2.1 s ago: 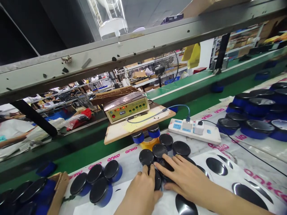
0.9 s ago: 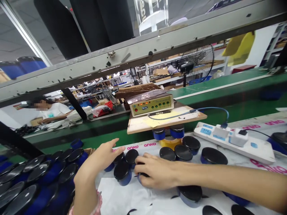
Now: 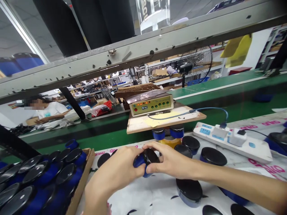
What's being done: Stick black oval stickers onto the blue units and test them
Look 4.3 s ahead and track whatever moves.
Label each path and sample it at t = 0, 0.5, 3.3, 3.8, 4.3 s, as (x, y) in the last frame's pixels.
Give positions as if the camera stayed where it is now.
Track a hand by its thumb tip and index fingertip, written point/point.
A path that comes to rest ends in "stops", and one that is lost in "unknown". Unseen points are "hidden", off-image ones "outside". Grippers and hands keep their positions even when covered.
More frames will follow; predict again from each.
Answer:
blue unit with black top: (147, 162) (144, 172) (135, 177) (135, 177) (138, 176)
left hand: (145, 165)/(149, 162) (141, 163)/(141, 165) unknown
right hand: (146, 172)/(141, 151) (142, 187)/(136, 166) unknown

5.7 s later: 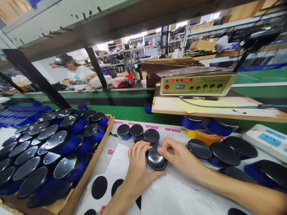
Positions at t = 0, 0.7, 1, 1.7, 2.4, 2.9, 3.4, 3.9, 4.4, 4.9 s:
blue unit with black top: (157, 161) (155, 159) (158, 155) (163, 161) stops
blue unit with black top: (199, 150) (199, 150) (199, 150) (200, 150) (191, 151) (191, 152) (170, 147) stops
blue unit with black top: (237, 178) (237, 178) (237, 178) (241, 187) (256, 197) (256, 197) (256, 197) (256, 197) (245, 188) (239, 188)
blue unit with black top: (285, 212) (285, 212) (285, 212) outside outside outside outside outside outside outside
black oval sticker: (157, 158) (159, 158) (165, 155) (164, 159) stops
left hand: (160, 170)/(152, 150) (158, 165)/(155, 148) (160, 162)/(169, 151) (202, 161)/(215, 149) unknown
right hand: (159, 147)/(165, 153) (168, 142)/(175, 146) (235, 152)/(238, 151) (238, 199)/(225, 172) (194, 159)/(185, 143) (197, 156)/(184, 145) (170, 149)/(164, 137) (277, 141)/(256, 137) outside/(261, 185) outside

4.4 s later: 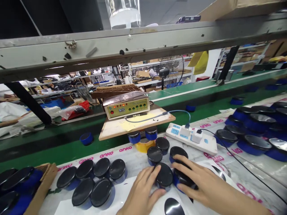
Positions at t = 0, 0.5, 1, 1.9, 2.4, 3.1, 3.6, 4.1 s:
blue unit with black top: (163, 177) (162, 179) (161, 179) (162, 178) (158, 172) (160, 177) stops
blue unit with black top: (185, 177) (185, 173) (186, 170) (189, 172) (172, 186) (194, 183) stops
left hand: (162, 193)/(160, 167) (162, 195)/(159, 170) (162, 194)/(158, 170) (162, 196)/(158, 169) (165, 214)/(162, 183) (162, 189)/(154, 164) (161, 191)/(154, 164) (160, 192)/(154, 164)
right hand: (180, 185)/(170, 168) (190, 176)/(181, 163) (194, 170)/(185, 161) (208, 163)/(193, 157) (181, 191)/(172, 181) (196, 189)/(183, 170) (176, 157)/(169, 149) (178, 155)/(172, 150)

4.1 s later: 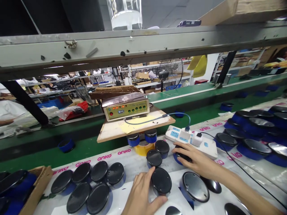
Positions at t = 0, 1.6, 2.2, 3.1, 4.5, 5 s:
left hand: (160, 197)/(154, 168) (166, 203)/(154, 168) (159, 200)/(153, 168) (162, 197)/(153, 167) unknown
right hand: (178, 158)/(172, 153) (183, 159)/(175, 153) (198, 102)/(194, 102) (163, 150)/(155, 142) (165, 155)/(154, 147) (165, 156)/(154, 147)

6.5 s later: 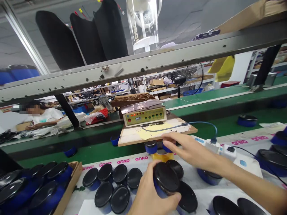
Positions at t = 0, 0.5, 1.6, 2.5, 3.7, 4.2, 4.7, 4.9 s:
blue unit with black top: (165, 180) (163, 176) (152, 152) (152, 153) (152, 145) outside hidden hidden
left hand: (173, 197)/(162, 161) (171, 191)/(163, 161) (155, 161)/(150, 142) (154, 161)/(150, 143) (161, 157)/(153, 127) outside (61, 201)/(57, 183) (137, 191)/(135, 170)
right hand: (165, 145)/(158, 141) (152, 139)/(149, 138) (160, 124)/(162, 123) (149, 126)/(149, 124) (148, 134)/(142, 129) unknown

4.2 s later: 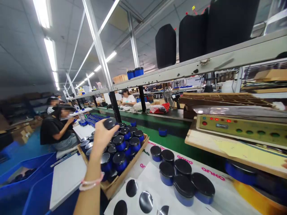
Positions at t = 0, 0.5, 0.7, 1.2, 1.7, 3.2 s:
left hand: (120, 126)/(114, 121) (153, 152)/(150, 141) (209, 199)/(209, 179) outside unknown

